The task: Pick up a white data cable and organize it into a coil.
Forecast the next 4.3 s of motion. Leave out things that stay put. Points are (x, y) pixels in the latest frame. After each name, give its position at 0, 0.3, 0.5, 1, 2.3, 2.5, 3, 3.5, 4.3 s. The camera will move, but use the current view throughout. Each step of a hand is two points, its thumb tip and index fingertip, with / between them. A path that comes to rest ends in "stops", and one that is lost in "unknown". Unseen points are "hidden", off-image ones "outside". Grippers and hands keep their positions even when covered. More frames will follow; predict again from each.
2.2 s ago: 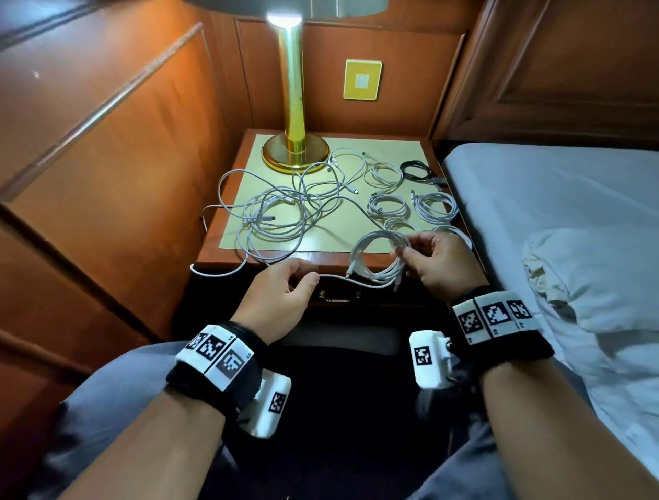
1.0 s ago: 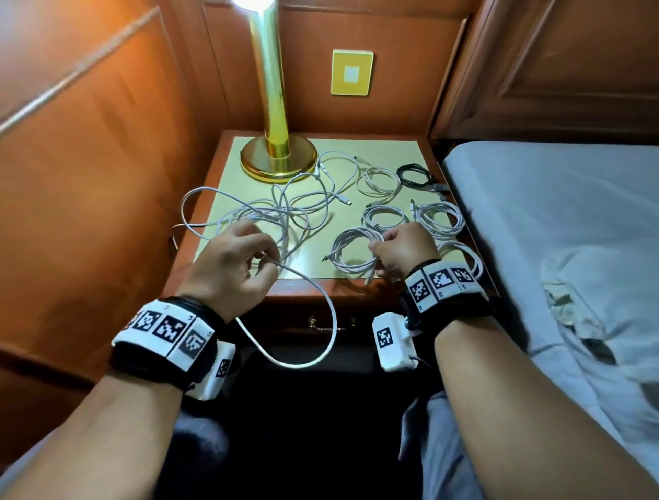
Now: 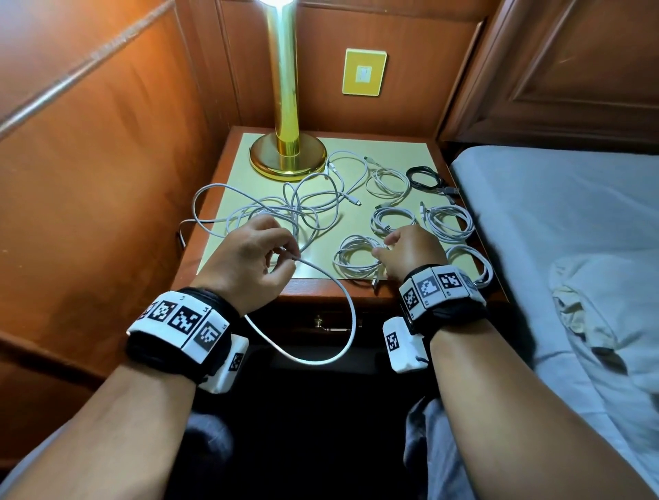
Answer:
long white data cable: (346, 293) (355, 276) (346, 246) (322, 264) (300, 330) (317, 362) (319, 362) (305, 374) (286, 383)
tangle of white cables: (283, 209) (283, 209) (283, 209) (283, 209) (283, 209) (283, 209) (283, 209) (253, 219) (263, 225)
left hand: (291, 258)/(296, 257) (285, 243)/(291, 239) (267, 227)/(275, 217) (262, 284)/(265, 285) (190, 253)/(202, 262) (194, 249)/(198, 257) (219, 224)/(185, 165) (161, 178)/(177, 195) (231, 241)/(205, 260)
right hand: (375, 246)/(387, 240) (334, 231)/(340, 242) (314, 231)/(313, 256) (376, 174)/(356, 195) (288, 263)/(319, 298) (283, 267)/(306, 279) (292, 268)/(309, 263) (280, 252)/(289, 220) (272, 239)/(273, 231)

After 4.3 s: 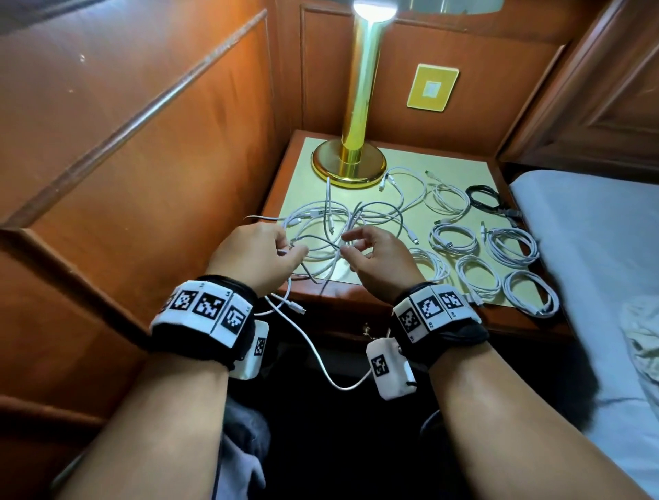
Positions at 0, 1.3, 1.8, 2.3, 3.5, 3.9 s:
long white data cable: (345, 388) (349, 372) (341, 377) (352, 400) (411, 261) (384, 359)
tangle of white cables: (324, 229) (316, 218) (318, 224) (316, 222) (311, 217) (316, 224)
left hand: (305, 242)/(280, 258) (292, 224)/(292, 217) (307, 229)/(308, 230) (287, 201)/(294, 201) (268, 192)/(257, 184) (275, 215)/(285, 196)
right hand: (340, 244)/(340, 237) (341, 167)/(328, 148) (335, 180)/(331, 158) (337, 271)/(347, 249) (446, 153)/(439, 169) (386, 182)/(392, 208)

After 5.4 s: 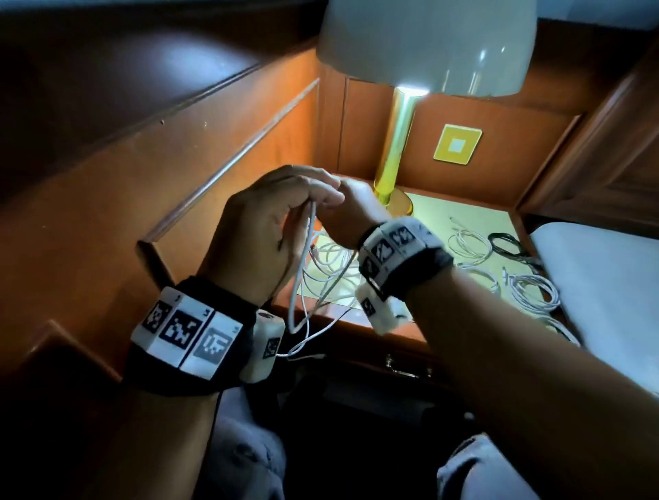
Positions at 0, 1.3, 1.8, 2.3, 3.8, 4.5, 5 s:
long white data cable: (304, 268) (372, 147) (406, 140) (461, 126) (400, 113) (425, 85) (430, 95)
tangle of white cables: (329, 268) (351, 228) (359, 237) (379, 245) (360, 234) (361, 241) (365, 264)
left hand: (296, 197)/(326, 191) (301, 151)/(338, 149) (358, 176)/(352, 148) (391, 160)/(390, 170) (349, 183)/(350, 174) (345, 227)/(335, 213) (350, 213)/(355, 214)
right hand: (310, 196)/(309, 197) (385, 55)/(362, 55) (421, 23)/(392, 21) outside (408, 91)/(391, 94) (452, 26)/(429, 41) (437, 42)/(421, 52)

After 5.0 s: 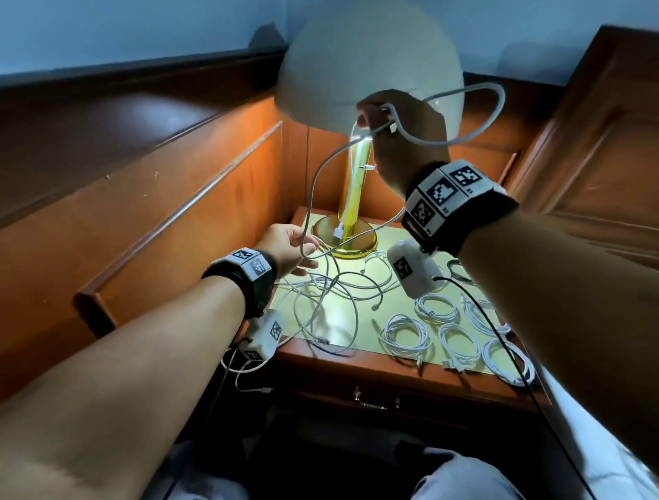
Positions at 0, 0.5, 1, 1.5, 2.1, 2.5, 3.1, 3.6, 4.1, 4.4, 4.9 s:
long white data cable: (371, 144) (393, 139) (416, 312) outside outside outside (433, 471) (438, 479) (445, 492) (434, 471) (433, 456)
tangle of white cables: (327, 297) (345, 302) stops
left hand: (310, 248)/(314, 249) (293, 234)/(299, 240) (347, 293)/(347, 270) (412, 445)/(455, 441) (392, 415)/(415, 426) (400, 400)/(395, 390) (429, 464)/(444, 461) (443, 447)/(420, 441) (449, 437)/(421, 432) (437, 428)/(428, 436) (420, 418)/(417, 427)
right hand: (371, 101)/(360, 108) (396, 97)/(382, 106) (456, 244)/(426, 242) (448, 479)/(426, 481) (571, 422)/(479, 458) (509, 427)/(530, 456) (459, 465)/(450, 492) (470, 462)/(437, 461) (469, 499)/(464, 493) (452, 459)/(459, 460) (457, 476)/(449, 467)

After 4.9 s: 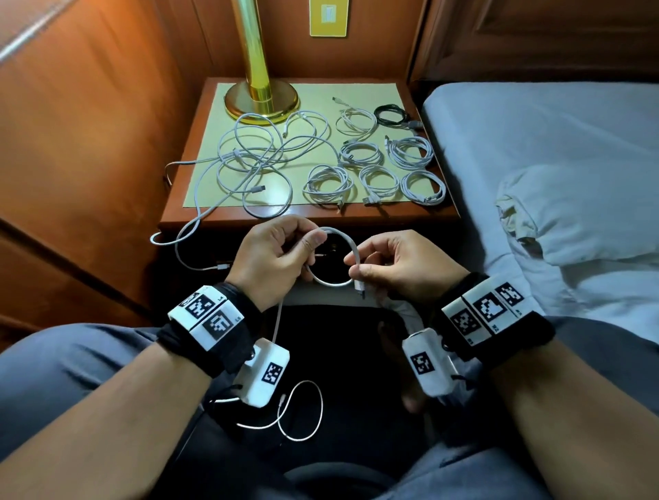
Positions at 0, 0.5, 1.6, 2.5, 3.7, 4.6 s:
long white data cable: (333, 258) (330, 257) (342, 267) (346, 272) (388, 212) (353, 253)
left hand: (318, 231)/(317, 239) (317, 228)/(321, 244) (330, 242)/(327, 241) (333, 242)/(317, 235) (294, 228)/(298, 233) (351, 275)/(339, 266)
right hand: (352, 267)/(348, 264) (342, 256)/(357, 261) (356, 232)/(352, 251) (352, 224)/(344, 252) (423, 177)/(420, 192) (352, 243)/(356, 257)

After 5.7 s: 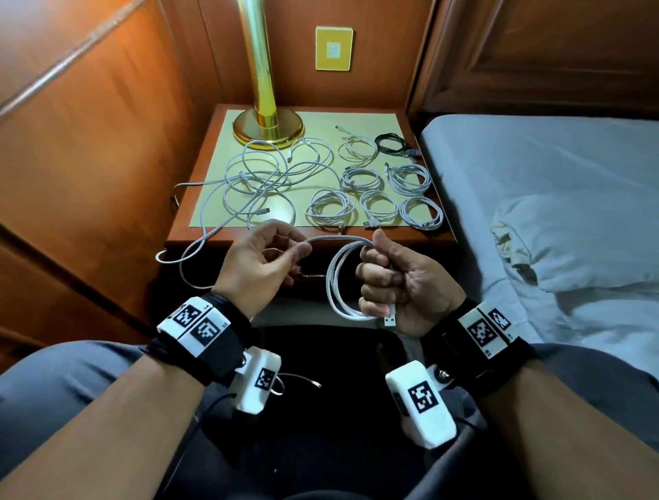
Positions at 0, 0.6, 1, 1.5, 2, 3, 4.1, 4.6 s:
long white data cable: (352, 278) (347, 272) (346, 272) (411, 235) (346, 310) (389, 259) (367, 274) (370, 286)
left hand: (308, 245)/(301, 244) (331, 262)/(329, 261) (325, 280)/(331, 258) (291, 258)/(301, 257) (338, 272)/(318, 267) (295, 254)/(301, 249) (353, 304)/(363, 299) (332, 273)/(340, 270)
right hand: (376, 229)/(386, 262) (372, 232)/(373, 264) (378, 228)/(377, 261) (445, 203)/(436, 224) (341, 259)/(348, 296) (412, 211)/(421, 245) (361, 255)/(374, 273) (374, 252)/(379, 275)

